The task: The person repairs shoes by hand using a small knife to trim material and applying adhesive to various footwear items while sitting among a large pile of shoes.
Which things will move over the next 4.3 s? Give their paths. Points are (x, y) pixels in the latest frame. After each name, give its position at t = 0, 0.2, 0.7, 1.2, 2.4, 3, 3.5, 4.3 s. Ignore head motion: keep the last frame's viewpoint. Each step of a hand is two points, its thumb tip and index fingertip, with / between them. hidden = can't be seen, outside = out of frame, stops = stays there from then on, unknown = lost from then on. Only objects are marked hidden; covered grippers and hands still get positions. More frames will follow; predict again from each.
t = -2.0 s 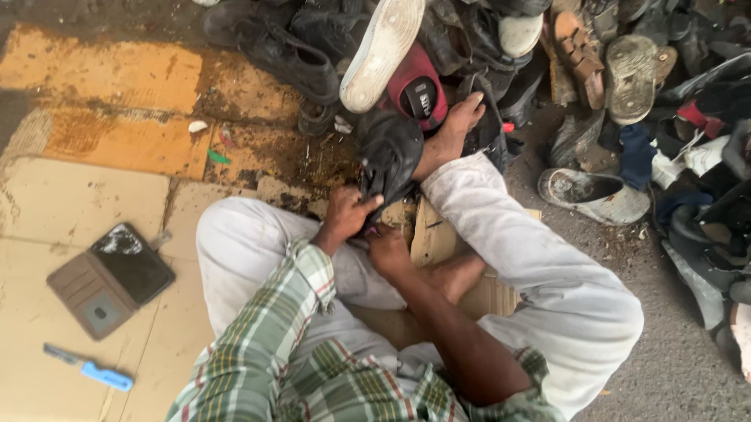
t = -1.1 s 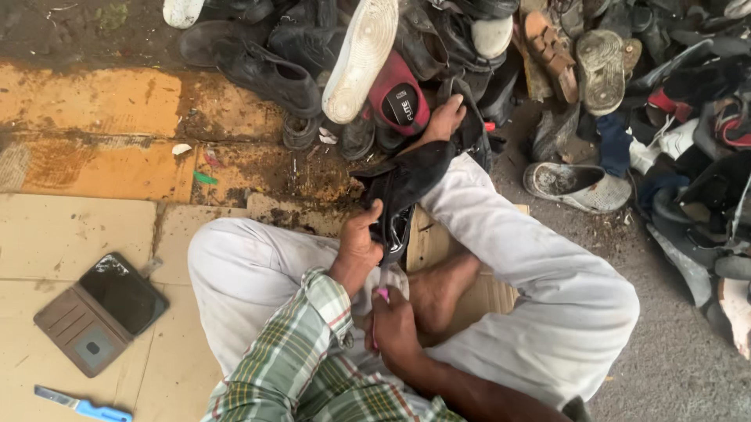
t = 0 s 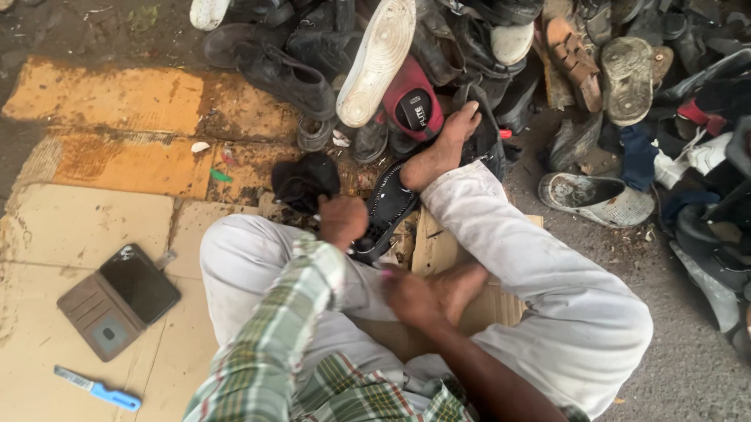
pink-handled knife: (385, 272) (397, 233) (373, 217) (377, 239) (358, 233) (408, 246) (440, 295) (433, 227)
black shoe upper: (305, 182) (301, 201) (300, 204) (308, 205) (335, 208) (338, 220) (316, 217) (236, 187)
left hand: (363, 211)/(359, 214) (364, 220)/(358, 222) (362, 221)/(360, 222) (363, 222)/(358, 223) (344, 232)/(342, 231) (331, 229)/(330, 230) (286, 215)/(289, 214) (162, 167)/(162, 164)
right hand: (385, 280)/(386, 275) (406, 245)/(402, 236) (381, 233)/(376, 221) (381, 251)/(378, 249) (381, 251)/(371, 233) (427, 278)/(421, 259) (464, 324)/(447, 298) (441, 249)/(437, 234)

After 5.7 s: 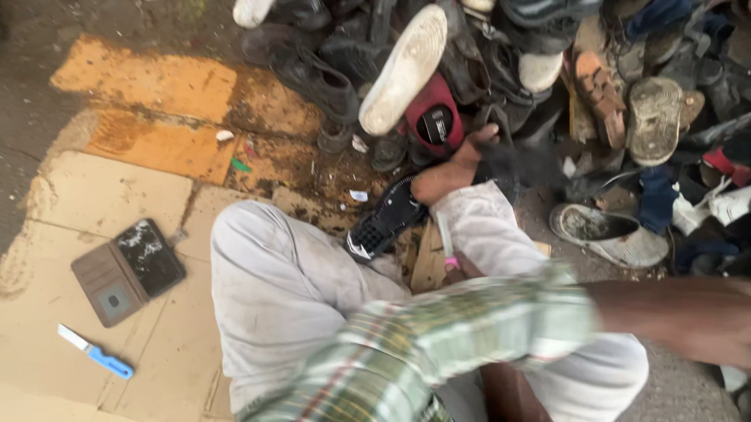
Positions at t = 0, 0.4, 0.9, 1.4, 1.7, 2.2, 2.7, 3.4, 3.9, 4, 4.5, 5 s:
pink-handled knife: (447, 246) (444, 236) (358, 264) (372, 239) (419, 256) (592, 188) outside (695, 142) (381, 153) (381, 162) (483, 199) (487, 191)
black shoe upper: (522, 164) (541, 201) (541, 201) (541, 201) (541, 201) (569, 198) hidden hidden hidden hidden hidden hidden
black shoe sole: (387, 218) (391, 212) (377, 207) (372, 209) (372, 209) (415, 189) (405, 184) (388, 204) (356, 177) (338, 170) (330, 163) (203, 138)
white scrap of shoe lining: hidden (360, 245) (354, 224) (171, 140) (314, 163) hidden hidden hidden hidden hidden hidden hidden
dirty grey clog: (609, 236) (609, 236) (609, 236) (609, 236) (609, 236) (609, 236) (609, 236) (635, 159) (392, 190) (382, 192) (377, 198) hidden
left hand: (579, 259)/(606, 249) (365, 235)/(375, 221) (349, 227)/(346, 226) (195, 158)/(192, 151) (325, 167)/(324, 163) (411, 224)/(387, 181) (391, 230)/(377, 178) (379, 247)/(356, 196) (365, 185)/(368, 184) (370, 185)/(369, 187) (347, 204)/(349, 200) (357, 69)/(350, 56)
right hand: (451, 260)/(453, 244) (440, 260)/(443, 248) (360, 268)/(353, 266) (371, 249)/(368, 245) (435, 245)/(433, 244) (572, 197)/(602, 203) outside (675, 175)/(688, 169) (397, 165)/(403, 164) (386, 173)/(388, 174) (467, 193)/(466, 182) (471, 196)/(467, 190)

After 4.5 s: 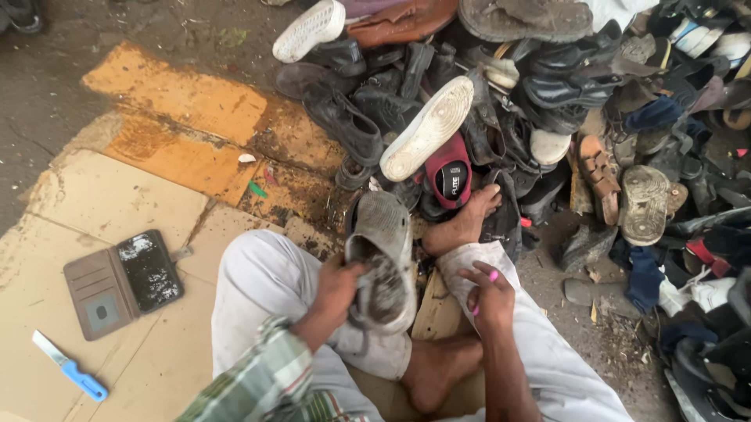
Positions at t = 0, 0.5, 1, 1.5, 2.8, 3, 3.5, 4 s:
pink-handled knife: (489, 280) (490, 271) (464, 307) (476, 297) (391, 233) (455, 250) (459, 247) (669, 308)
black shoe sole: (353, 223) (244, 183) (66, 118) outside hidden hidden hidden hidden
white shoe sole: (427, 128) (427, 128) (450, 183) hidden hidden hidden hidden hidden
maroon slip-on shoe: (449, 172) (449, 172) (449, 172) (449, 172) (403, 212) (394, 212) (405, 234) (620, 252)
left hand: (358, 263)/(358, 258) (391, 142)/(386, 130) (420, 202)/(425, 191) (131, 47)/outside (386, 225)/(385, 226) (370, 210)/(382, 213) (380, 225)/(400, 229) (393, 249)/(402, 254)
right hand: (475, 272)/(473, 261) (476, 274)/(471, 267) (453, 307)/(447, 299) (456, 310)/(450, 299) (382, 248)/(389, 251) (425, 249)/(426, 244) (445, 232)/(447, 239) (594, 300)/(592, 305)

